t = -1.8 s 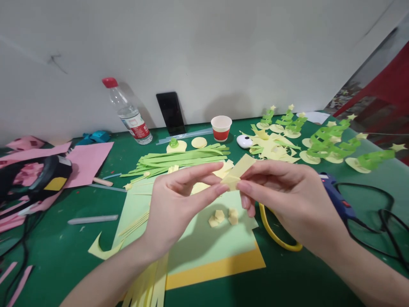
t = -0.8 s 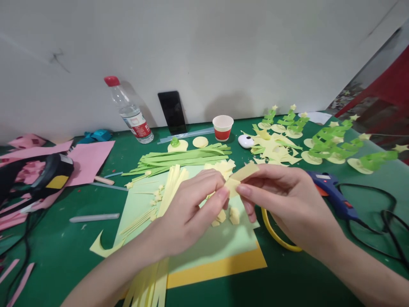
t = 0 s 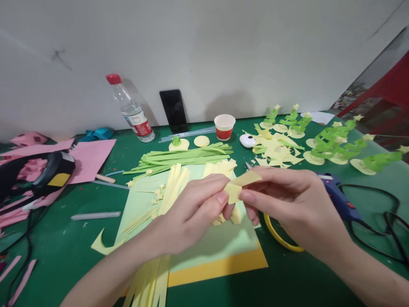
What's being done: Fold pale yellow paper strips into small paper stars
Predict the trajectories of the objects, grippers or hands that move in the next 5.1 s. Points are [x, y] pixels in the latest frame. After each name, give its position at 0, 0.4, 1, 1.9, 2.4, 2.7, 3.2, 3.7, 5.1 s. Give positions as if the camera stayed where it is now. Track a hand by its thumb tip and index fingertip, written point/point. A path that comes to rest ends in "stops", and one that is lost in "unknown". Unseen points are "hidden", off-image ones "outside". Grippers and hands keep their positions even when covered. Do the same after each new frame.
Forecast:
pale yellow folded paper star strip: [236, 186] [234, 203] [242, 182] [240, 189] [240, 191] [239, 193] [230, 199] [236, 194] [245, 206]
scissors with yellow and red handles: [269, 223] [269, 223] [269, 223] [269, 223] [269, 223] [269, 223] [278, 204] [280, 203] [279, 243]
left hand: [222, 190]/[222, 222] [224, 194]/[217, 232] [235, 186]/[244, 198] [242, 196]/[248, 207] [243, 197]/[243, 232] [243, 196]/[239, 234] [239, 202]/[235, 246] [246, 197]/[246, 227] [250, 207]/[251, 251]
right hand: [231, 197]/[232, 199] [253, 201]/[219, 225] [235, 199]/[253, 204] [237, 202]/[243, 201] [237, 203]/[250, 198] [237, 207]/[246, 203] [279, 207]/[275, 199] [277, 203]/[276, 196] [263, 248]/[260, 257]

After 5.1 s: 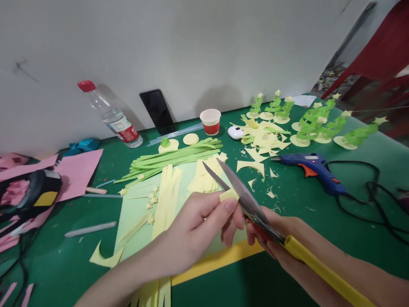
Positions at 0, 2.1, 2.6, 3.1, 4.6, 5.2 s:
pale yellow folded paper star strip: [229, 197] [230, 201] [229, 199] [224, 195] [242, 215] [240, 205]
scissors with yellow and red handles: [268, 227] [278, 235] [276, 235] [272, 186] [259, 175] [259, 175]
left hand: [234, 197]/[237, 240] [236, 204]/[229, 247] [235, 202]/[226, 243] [229, 196]/[229, 236] [233, 200]/[235, 225] [244, 212]/[229, 216]
right hand: [254, 234]/[253, 243] [266, 248]/[245, 244] [264, 245]/[247, 241] [272, 191]/[273, 192] [243, 218]/[255, 234] [239, 208]/[227, 213]

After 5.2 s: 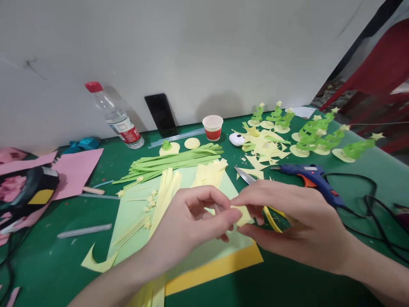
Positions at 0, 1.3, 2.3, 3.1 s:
left hand: [246, 223]/[231, 226] [251, 235]/[240, 228] [244, 215]/[246, 222] [250, 218]/[237, 224]
right hand: [241, 218]/[230, 223] [245, 217]/[227, 218] [248, 210]/[232, 219] [254, 207]/[231, 218]

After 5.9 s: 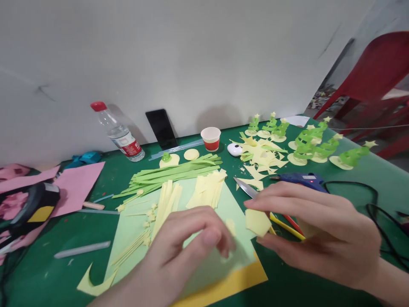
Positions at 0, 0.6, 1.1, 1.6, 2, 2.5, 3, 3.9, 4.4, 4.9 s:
pale yellow folded paper star strip: [258, 223] [245, 235] [241, 229] [241, 226] [236, 224] [234, 216] [233, 226] hidden hidden hidden
long pale yellow paper strip: hidden hidden hidden hidden hidden hidden hidden [161, 245] [168, 225] [168, 244]
left hand: [202, 239]/[220, 258] [237, 229]/[237, 271] [235, 224]/[245, 255] [232, 221]/[235, 249] [231, 214]/[237, 223] [232, 217]/[231, 211] [237, 226]/[231, 209] [167, 224]/[164, 226] [172, 213]/[167, 220] [176, 209]/[178, 225]
right hand: [252, 227]/[242, 219] [250, 229]/[230, 240] [249, 226]/[224, 237] [248, 222]/[226, 226] [236, 224]/[227, 221] [236, 214]/[238, 219] [240, 222]/[250, 237] unknown

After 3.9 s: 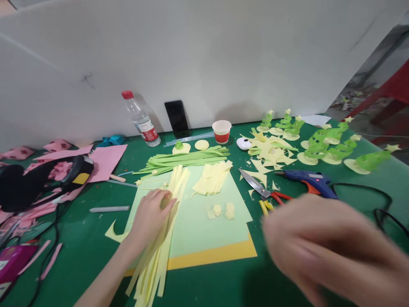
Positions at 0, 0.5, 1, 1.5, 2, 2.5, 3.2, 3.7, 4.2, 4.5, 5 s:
long pale yellow paper strip: [168, 213] [175, 200] [175, 206] [224, 205] [225, 189] [218, 187] [220, 181] [220, 182] [219, 185] [222, 187] [237, 180]
left hand: [174, 198]/[172, 200] [180, 191]/[174, 196] [184, 181]/[184, 195] [227, 181]/[227, 185] [218, 175]/[226, 181] unknown

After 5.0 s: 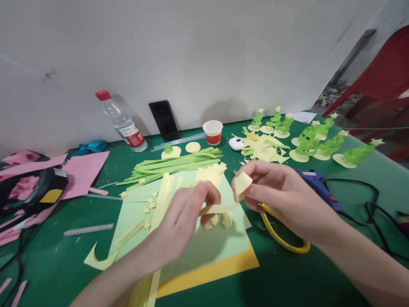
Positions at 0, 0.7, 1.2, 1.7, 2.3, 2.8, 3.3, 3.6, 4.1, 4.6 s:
long pale yellow paper strip: [236, 193] [232, 201] [232, 197] [227, 202] [233, 198] [233, 205] [232, 209] [234, 212] [233, 206] [235, 210]
left hand: [209, 182]/[220, 214] [225, 196]/[230, 196] [221, 198]/[227, 192] [236, 210]/[245, 199] [227, 197]/[229, 193] [236, 205]/[236, 206] [235, 204]/[238, 212] [234, 203]/[233, 211] [229, 198]/[221, 199] [233, 206]/[222, 211]
right hand: [233, 197]/[239, 196] [230, 202]/[231, 190] [226, 198]/[237, 201] [226, 203]/[238, 216] [240, 198]/[253, 213] [231, 201]/[243, 221] [231, 202]/[241, 222] [233, 205]/[238, 220] [232, 202]/[240, 216] [227, 200]/[238, 225]

